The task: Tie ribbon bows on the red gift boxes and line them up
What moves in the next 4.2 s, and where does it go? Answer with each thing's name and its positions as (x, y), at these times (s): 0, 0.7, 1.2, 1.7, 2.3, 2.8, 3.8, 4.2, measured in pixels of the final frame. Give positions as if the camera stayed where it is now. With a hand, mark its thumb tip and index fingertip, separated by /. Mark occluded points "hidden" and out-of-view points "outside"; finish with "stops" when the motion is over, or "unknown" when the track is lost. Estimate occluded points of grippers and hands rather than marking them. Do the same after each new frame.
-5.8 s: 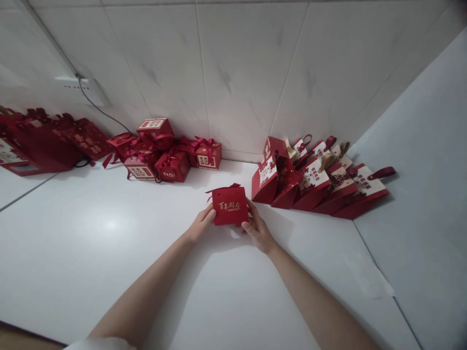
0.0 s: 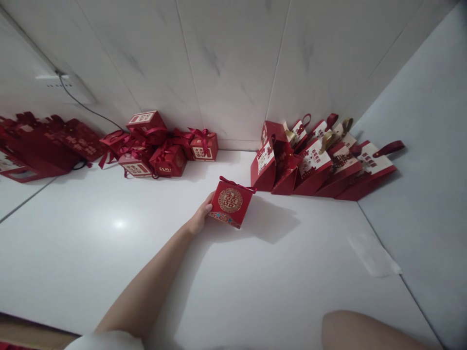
red gift box with gold emblem and ribbon bow: (231, 202) (219, 189) (216, 189) (226, 196) (219, 189) (226, 197) (223, 196) (214, 191)
left hand: (212, 202)/(223, 190) (198, 191)/(217, 188) (200, 191)/(227, 196) (208, 192)/(233, 217) (205, 195)/(221, 189) (211, 204)/(219, 186) (206, 200)/(218, 188) (198, 190)/(216, 188)

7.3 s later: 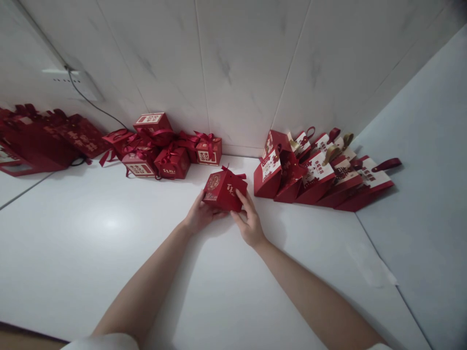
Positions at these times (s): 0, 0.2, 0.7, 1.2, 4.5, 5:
red gift box with gold emblem and ribbon bow: (225, 191) (222, 190) (229, 198) (226, 202) hidden hidden
left hand: (204, 189)/(225, 194) (212, 199)/(223, 194) (224, 219)/(218, 186) (211, 209)/(215, 190) unknown
right hand: (234, 211)/(239, 190) (237, 209)/(240, 189) (249, 200)/(242, 193) (244, 203)/(245, 192) (238, 214)/(236, 213) (236, 214)/(234, 213)

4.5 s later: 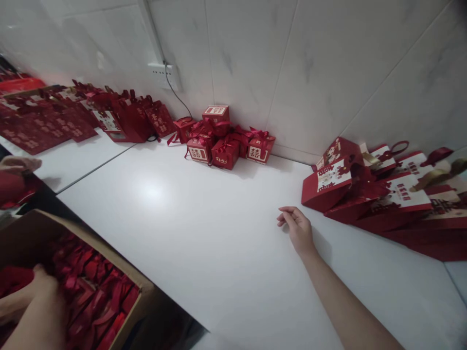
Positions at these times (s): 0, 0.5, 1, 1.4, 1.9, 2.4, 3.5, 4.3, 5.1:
red gift box with ribbon and cord handle: (225, 153) (225, 153) (225, 153) (226, 149) (243, 162) (274, 204) (268, 241) (279, 245) (276, 243)
right hand: (284, 212)/(281, 211) (282, 211)/(278, 210) (281, 210)/(277, 210) (280, 209)/(275, 209) (285, 207)/(280, 206) (318, 195)/(308, 193) (301, 232)/(288, 227) (376, 240)/(377, 241) (315, 238)/(316, 249)

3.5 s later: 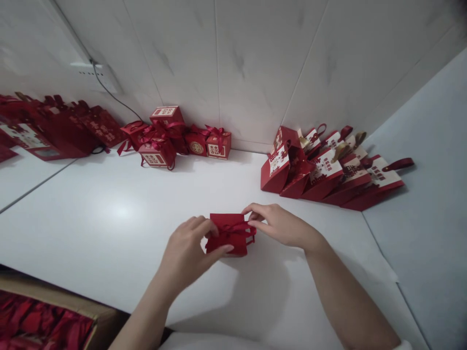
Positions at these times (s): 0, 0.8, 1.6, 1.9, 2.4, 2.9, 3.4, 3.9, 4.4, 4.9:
red gift box with ribbon and cord handle: (229, 235) (234, 237) (234, 236) (231, 240) (230, 241) (237, 239) (241, 240) (242, 243) (242, 241) (240, 236)
left hand: (226, 243)/(214, 240) (175, 224)/(174, 229) (214, 224)/(217, 219) (220, 231)/(213, 228) (212, 237)/(201, 249) (208, 238)/(204, 247) (223, 225)/(226, 232) (224, 239)/(224, 241) (230, 234)/(230, 237) (232, 230)/(234, 232)
right hand: (252, 220)/(242, 218) (301, 212)/(304, 213) (261, 223)/(267, 231) (252, 236)/(261, 241) (256, 239)/(263, 246) (272, 229)/(273, 241) (267, 218)/(257, 226) (261, 217)/(257, 228) (260, 225)/(255, 228) (257, 217)/(253, 220)

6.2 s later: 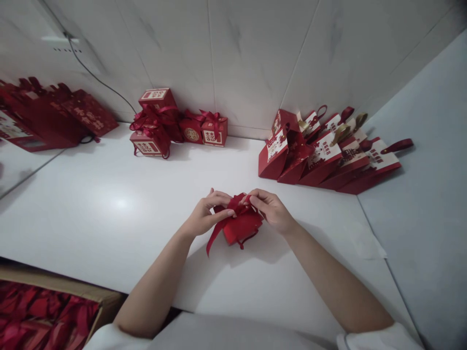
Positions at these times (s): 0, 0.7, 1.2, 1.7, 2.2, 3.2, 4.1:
right hand: (251, 198)/(246, 204) (246, 214)/(238, 206) (238, 210)/(238, 204) (237, 211)/(240, 209) (241, 210)/(247, 212) (242, 213)/(240, 203) (239, 212)/(242, 213)

